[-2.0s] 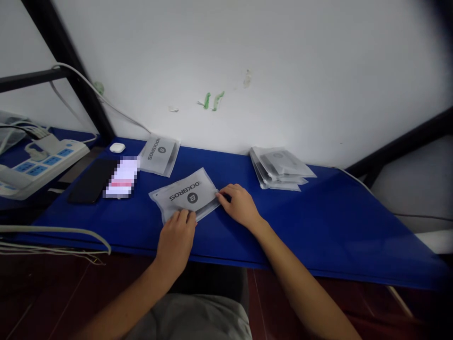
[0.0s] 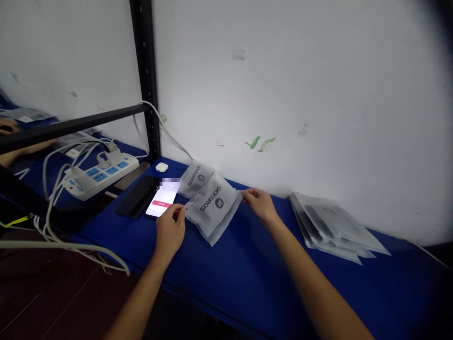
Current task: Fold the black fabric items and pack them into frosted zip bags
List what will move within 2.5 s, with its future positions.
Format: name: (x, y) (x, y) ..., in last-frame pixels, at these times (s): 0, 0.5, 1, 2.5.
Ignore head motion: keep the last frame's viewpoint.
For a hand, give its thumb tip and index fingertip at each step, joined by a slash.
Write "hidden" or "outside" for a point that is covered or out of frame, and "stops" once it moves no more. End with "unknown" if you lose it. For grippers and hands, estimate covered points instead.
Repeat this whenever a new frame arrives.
frosted zip bag with black logo: (213, 207) (198, 177) stops
left hand: (184, 208)/(186, 210) (181, 188)/(171, 177) (192, 196)/(181, 177) (193, 198)/(192, 184)
right hand: (240, 191)/(242, 196) (215, 177)/(218, 169) (209, 183)/(213, 173) (205, 204)/(206, 195)

